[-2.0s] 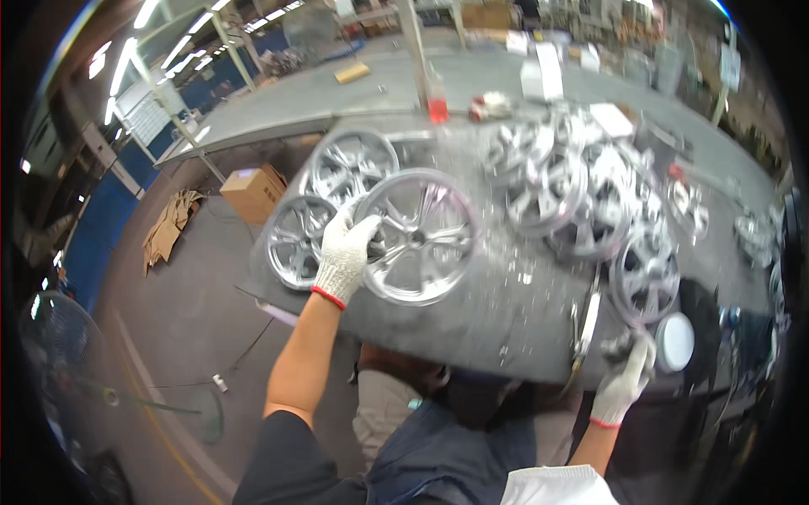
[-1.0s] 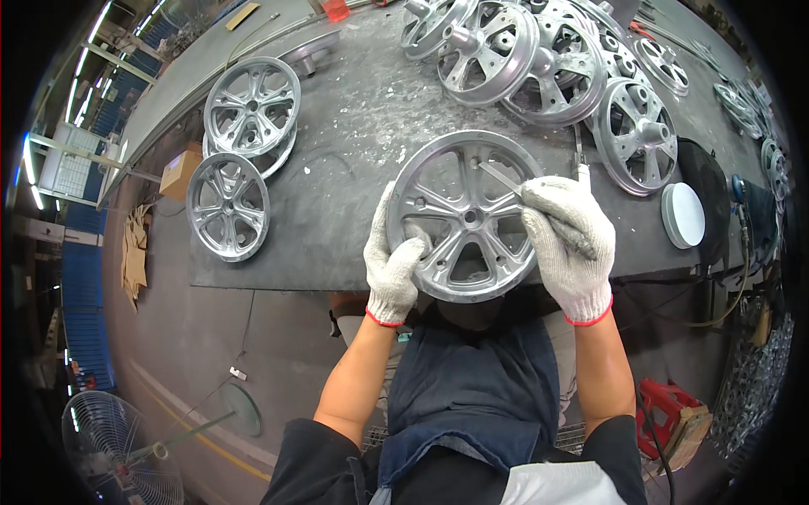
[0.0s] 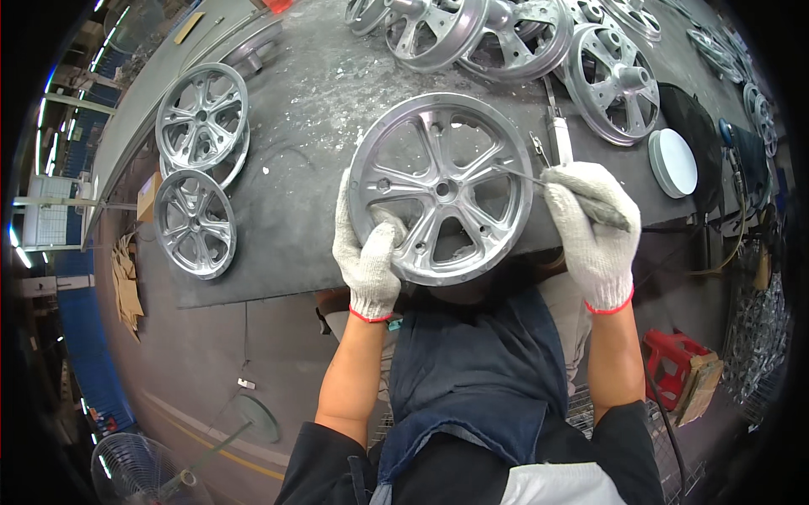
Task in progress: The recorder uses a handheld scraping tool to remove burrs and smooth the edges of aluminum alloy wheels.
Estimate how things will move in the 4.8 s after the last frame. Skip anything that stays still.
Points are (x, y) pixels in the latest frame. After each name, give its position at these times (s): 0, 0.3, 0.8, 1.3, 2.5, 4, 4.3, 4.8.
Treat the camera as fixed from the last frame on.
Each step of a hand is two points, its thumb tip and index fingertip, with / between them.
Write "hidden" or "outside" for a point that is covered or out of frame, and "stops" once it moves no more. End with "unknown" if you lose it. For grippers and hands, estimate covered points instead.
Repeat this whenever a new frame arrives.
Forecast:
silver five-spoke alloy wheel: (442, 189) (442, 190) (443, 188) (442, 188) (442, 191) (438, 202) (437, 201) (396, 194)
metal scraping tool with wrapped handle: (566, 194) (555, 201) (558, 191) (550, 264) (543, 290) (529, 294) (528, 288) (582, 268)
left hand: (388, 227)/(345, 171) (386, 229)/(346, 173) (386, 227)/(346, 173) (387, 228)/(344, 173) (398, 219)/(364, 181) (389, 251)/(369, 215) (391, 252)/(371, 217) (411, 254)/(369, 216)
right hand: (549, 193)/(552, 175) (541, 208)/(544, 191) (542, 196)/(541, 179) (541, 269)/(543, 252) (538, 299)/(530, 282) (518, 306)/(512, 293) (512, 301)/(513, 283) (610, 298)/(589, 257)

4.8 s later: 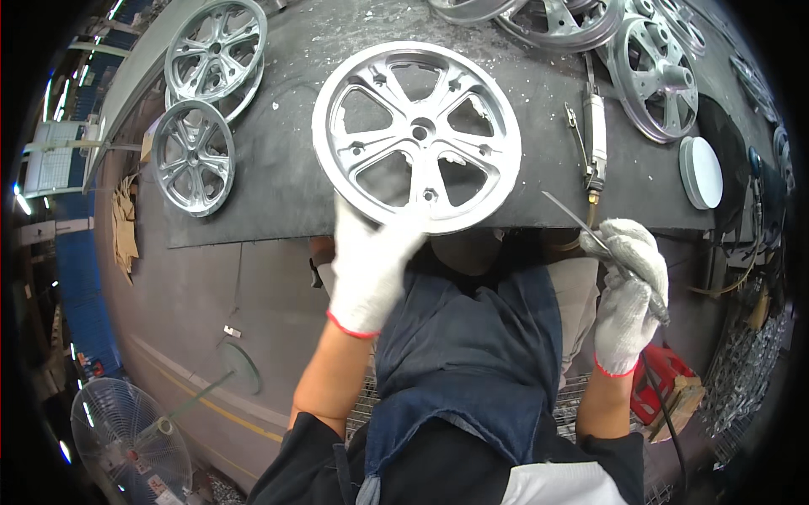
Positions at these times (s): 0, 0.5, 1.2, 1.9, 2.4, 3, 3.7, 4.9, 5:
silver five-spoke alloy wheel: (418, 135) (425, 142) (425, 147) (427, 144) (425, 146) (421, 148) (426, 148) (414, 156) (414, 155)
metal scraping tool with wrapped handle: (609, 251) (518, 258) (501, 253) (506, 257) (509, 255) (508, 250) (508, 251) (449, 256) (558, 206)
left hand: (426, 202)/(384, 157) (379, 208)/(330, 154) (381, 213)/(326, 159) (387, 215)/(328, 167) (384, 216)/(323, 172) (386, 219)/(325, 172) (390, 218)/(330, 170) (379, 217)/(346, 180) (371, 201)/(368, 172)
right hand: (635, 290)/(618, 242) (509, 282)/(511, 256) (498, 283)/(491, 260) (505, 268)/(493, 251) (494, 275)/(494, 248) (523, 281)/(510, 276) (507, 281)/(500, 274) (446, 266)/(430, 246) (564, 241)/(553, 196)

